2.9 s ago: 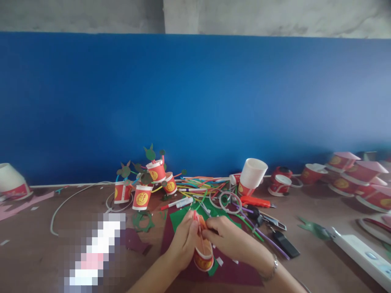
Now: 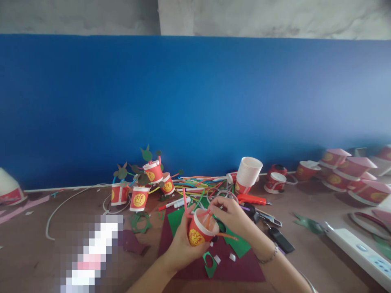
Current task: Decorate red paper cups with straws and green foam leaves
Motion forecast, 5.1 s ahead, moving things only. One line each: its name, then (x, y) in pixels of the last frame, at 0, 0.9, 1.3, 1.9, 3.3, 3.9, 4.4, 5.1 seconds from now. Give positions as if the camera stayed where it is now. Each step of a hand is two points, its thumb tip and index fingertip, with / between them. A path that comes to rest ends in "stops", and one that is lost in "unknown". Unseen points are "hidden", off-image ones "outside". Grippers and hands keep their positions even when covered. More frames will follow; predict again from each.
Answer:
red paper cup with straws attached: (201, 229) (197, 213) (201, 214) (198, 218) (193, 217) (187, 215) (186, 213) (185, 212)
left hand: (210, 244)/(197, 207) (194, 223)/(185, 198) (187, 216)/(188, 203) (185, 214)/(192, 204) (198, 223)/(191, 202) (197, 221)/(189, 205) (195, 220)/(185, 203) (192, 219)/(182, 199)
right hand: (210, 206)/(210, 212) (195, 215)/(195, 201) (201, 216)/(196, 205) (198, 223)/(194, 208) (188, 232)/(192, 209) (210, 210)/(201, 205) (204, 212)/(200, 200) (214, 209)/(212, 197)

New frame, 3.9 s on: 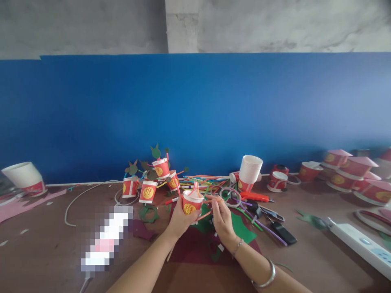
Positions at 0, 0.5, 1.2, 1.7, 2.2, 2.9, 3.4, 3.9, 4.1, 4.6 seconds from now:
left hand: (201, 211)/(194, 197) (200, 210)/(190, 195) (197, 208)/(187, 190) (204, 217)/(196, 197) (205, 218)/(198, 198) (204, 218)/(198, 199) (201, 209)/(190, 191) (205, 215)/(195, 194) (207, 220)/(201, 198) (205, 214)/(196, 195)
right hand: (213, 200)/(205, 197) (208, 202)/(204, 193) (217, 198)/(215, 188) (205, 204)/(202, 202) (205, 204)/(203, 204) (203, 207)/(202, 210) (215, 189)/(209, 184) (207, 196)/(204, 193) (206, 199)/(205, 200) (210, 191)/(206, 183)

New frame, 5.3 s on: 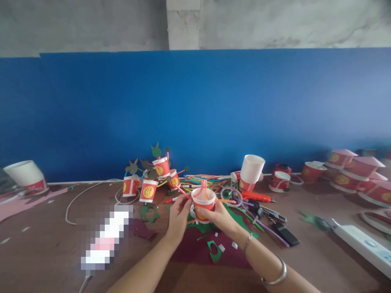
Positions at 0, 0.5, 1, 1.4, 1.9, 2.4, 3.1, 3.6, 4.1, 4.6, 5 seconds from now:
red paper cup with straws attached: (203, 206) (204, 210) (200, 208) (199, 211) (198, 211) (198, 212) (198, 210) (198, 211) (200, 210) (204, 215) (201, 212)
left hand: (191, 200)/(193, 196) (189, 198)/(192, 202) (188, 199)/(193, 200) (194, 202)/(194, 199) (192, 203)/(193, 207) (189, 205)/(194, 206) (190, 200)/(189, 201) (190, 202)/(190, 205) (209, 223)/(200, 195) (211, 227)/(207, 201) (209, 224)/(205, 201)
right hand: (197, 208)/(196, 198) (200, 215)/(195, 200) (199, 218)/(196, 201) (202, 220)/(195, 203) (203, 222)/(195, 202) (202, 222)/(194, 203) (202, 222)/(196, 201) (201, 223)/(194, 203) (197, 221)/(196, 198) (212, 193)/(205, 185) (207, 202)/(203, 202)

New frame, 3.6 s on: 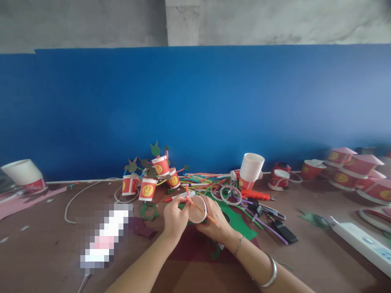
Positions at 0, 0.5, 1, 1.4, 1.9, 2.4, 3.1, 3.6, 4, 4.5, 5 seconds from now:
red paper cup with straws attached: (197, 210) (199, 208) (203, 213) (200, 211) (200, 210) (199, 210) (187, 198) (190, 200) (199, 207) (200, 209) (196, 204)
left hand: (189, 200)/(189, 204) (208, 222)/(199, 193) (210, 226)/(206, 200) (208, 222)/(204, 199) (206, 221)/(201, 199) (207, 220)/(198, 195) (197, 202)/(188, 189) (200, 205)/(191, 190) (207, 217)/(198, 195) (209, 219)/(202, 197) (206, 215)/(196, 193)
right hand: (201, 221)/(194, 202) (196, 220)/(195, 197) (211, 192)/(204, 184) (206, 200)/(202, 201) (207, 203)/(202, 204) (206, 201)/(201, 203) (203, 201)/(202, 193) (207, 193)/(205, 198) (207, 194)/(205, 190) (208, 195)/(206, 197) (210, 191)/(206, 186)

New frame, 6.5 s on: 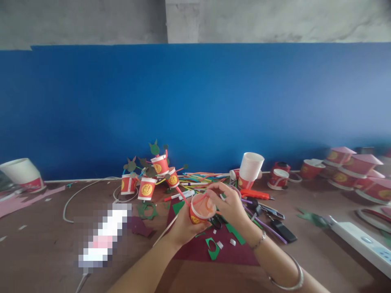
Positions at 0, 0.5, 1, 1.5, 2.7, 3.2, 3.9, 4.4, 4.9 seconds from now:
red paper cup with straws attached: (202, 209) (200, 209) (199, 210) (200, 210) (197, 211) (193, 202) (199, 208) (192, 202) (198, 204)
left hand: (213, 224)/(205, 199) (210, 222)/(201, 196) (210, 221)/(198, 199) (212, 224)/(202, 199) (207, 222)/(201, 199) (202, 210)/(195, 192) (210, 219)/(207, 201) (203, 211)/(198, 195) (205, 213)/(197, 194)
right hand: (209, 191)/(207, 192) (209, 194)/(207, 197) (209, 199)/(205, 203) (209, 196)/(206, 199) (204, 201)/(200, 203) (211, 191)/(206, 179) (205, 195)/(205, 196) (204, 192)/(204, 184) (210, 189)/(209, 179)

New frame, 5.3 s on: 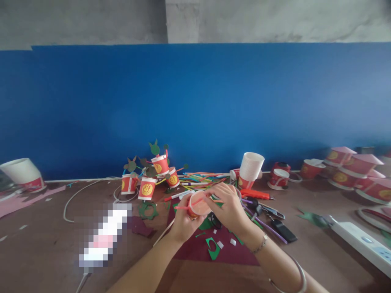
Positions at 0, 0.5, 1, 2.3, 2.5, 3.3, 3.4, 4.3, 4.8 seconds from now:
red paper cup with straws attached: (199, 206) (197, 203) (200, 207) (201, 209) (200, 210) (199, 209) (200, 209) (204, 216) (210, 236)
left hand: (206, 215)/(198, 195) (206, 214)/(199, 195) (209, 218)/(201, 197) (208, 221)/(199, 199) (206, 219)/(197, 199) (208, 219)/(198, 198) (208, 219)/(200, 199) (195, 203)/(198, 203) (203, 216)/(207, 217)
right hand: (206, 196)/(204, 197) (207, 195)/(205, 181) (207, 195)/(206, 198) (207, 195)/(204, 198) (206, 198)/(202, 200) (204, 199)/(202, 199) (206, 200)/(204, 201) (210, 202)/(211, 205) (209, 213)/(211, 214)

